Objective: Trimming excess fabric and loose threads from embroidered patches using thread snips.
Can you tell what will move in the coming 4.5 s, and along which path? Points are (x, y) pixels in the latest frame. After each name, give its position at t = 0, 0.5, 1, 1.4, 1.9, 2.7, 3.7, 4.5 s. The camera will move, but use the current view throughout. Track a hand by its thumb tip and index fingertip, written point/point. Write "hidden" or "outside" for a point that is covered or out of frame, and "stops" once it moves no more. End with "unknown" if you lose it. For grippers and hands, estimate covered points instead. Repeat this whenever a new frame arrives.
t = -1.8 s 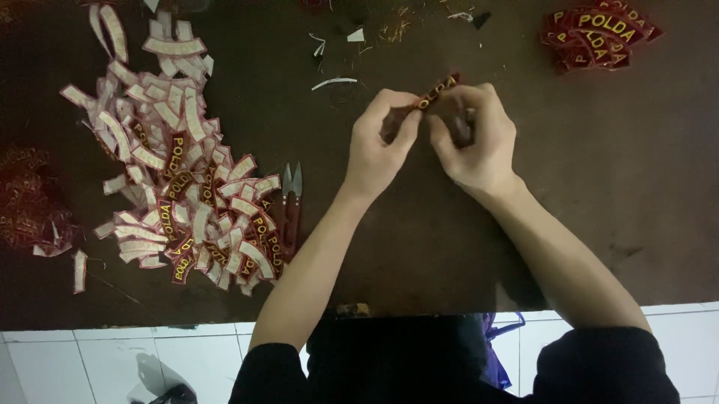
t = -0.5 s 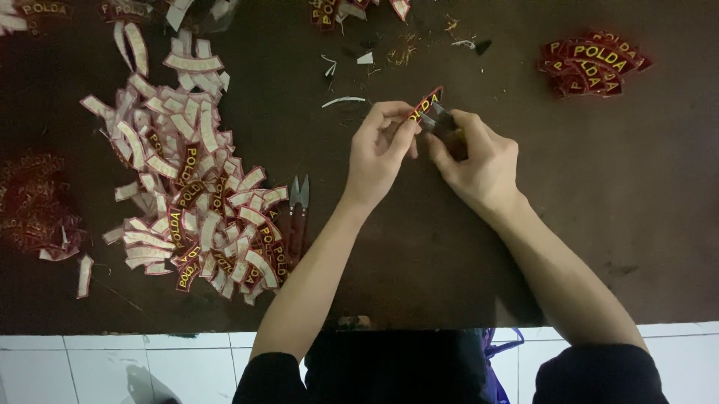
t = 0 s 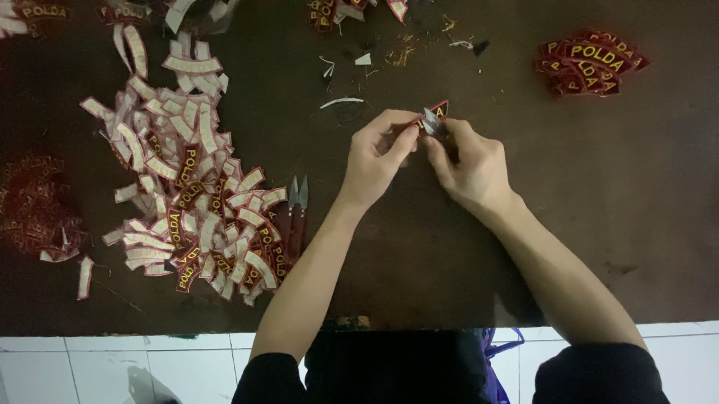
red POLDA embroidered patch: (424, 118) (421, 119) (424, 131) (430, 126) (433, 134) (415, 126) (407, 121) (426, 132)
dark-handled thread snips: (442, 130) (438, 135) (471, 137) (475, 125) (486, 119) (468, 139) (443, 136) (494, 116)
left hand: (416, 131)/(423, 122) (410, 131)/(421, 122) (429, 136)/(431, 125) (426, 130)/(432, 119) (430, 135)/(438, 137) (420, 127)/(426, 121) (403, 121)/(410, 119) (417, 131)/(429, 133)
right hand: (429, 139)/(440, 129) (421, 145)/(437, 132) (450, 128)/(446, 124) (457, 121)/(449, 120) (456, 114)/(454, 137) (443, 130)/(444, 120) (423, 142)/(443, 126) (474, 108)/(459, 118)

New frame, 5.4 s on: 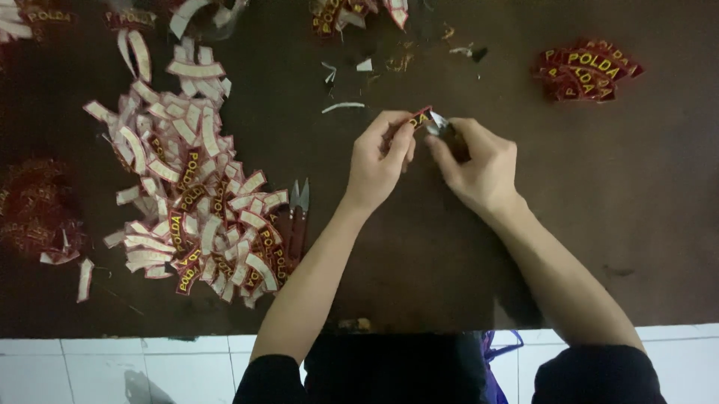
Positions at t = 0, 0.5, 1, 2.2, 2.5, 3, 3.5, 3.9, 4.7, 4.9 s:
red POLDA embroidered patch: (410, 125) (410, 123) (413, 124) (420, 139) (444, 120) (432, 121) (433, 114) stops
dark-handled thread snips: (447, 134) (445, 137) (446, 137) (473, 140) (496, 121) (461, 143) (442, 138) (442, 136) (438, 141) (443, 137)
left hand: (409, 126)/(418, 124) (408, 129)/(418, 121) (410, 132)/(423, 129) (429, 141)/(435, 134) (419, 132)/(426, 129) (404, 123)/(415, 121) (404, 122)/(419, 121) (407, 125)/(419, 126) (403, 122)/(414, 134) (403, 120)/(415, 129)
right hand: (429, 138)/(445, 130) (427, 142)/(445, 129) (427, 143)/(448, 132) (447, 131)/(455, 142) (472, 115)/(466, 122) (438, 149)/(470, 118) (427, 145)/(448, 130) (426, 145)/(442, 135) (424, 151)/(442, 137) (434, 146)/(448, 137)

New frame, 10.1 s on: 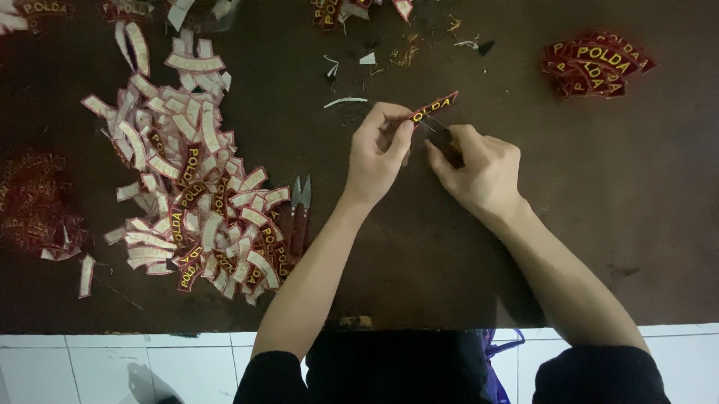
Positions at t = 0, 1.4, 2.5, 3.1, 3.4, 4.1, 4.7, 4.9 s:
right hand: (434, 145)/(451, 134) (432, 144)/(444, 137) (435, 145)/(450, 136) (431, 143)/(447, 127) stops

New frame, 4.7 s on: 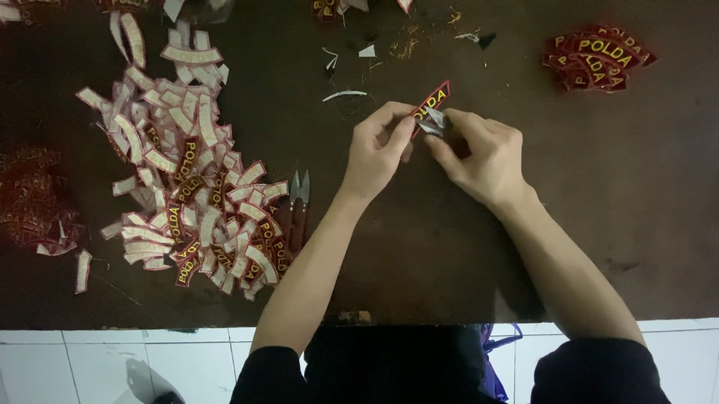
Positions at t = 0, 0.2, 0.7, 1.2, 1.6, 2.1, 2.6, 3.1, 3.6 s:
red POLDA embroidered patch: (427, 105) (429, 106) (425, 132) (434, 119) (424, 113) (423, 118) (419, 113) (418, 113) (420, 128)
dark-handled thread snips: (443, 127) (447, 129) (460, 139) (477, 128) (455, 128) (452, 127) (452, 126) (451, 125) (464, 143)
left hand: (411, 119)/(424, 120) (412, 120)/(423, 121) (422, 131)/(436, 132) (420, 129)/(428, 127) (416, 120)/(427, 115) (415, 120)/(427, 115) (411, 119)/(421, 112) (412, 122)/(419, 112) (426, 136)/(433, 127)
right hand: (430, 137)/(445, 114) (439, 133)/(445, 120) (428, 136)/(450, 112) (461, 116)/(462, 113) (433, 131)/(455, 119) (437, 133)/(449, 123) (436, 135)/(452, 122) (437, 134)/(455, 121) (437, 128)/(445, 116)

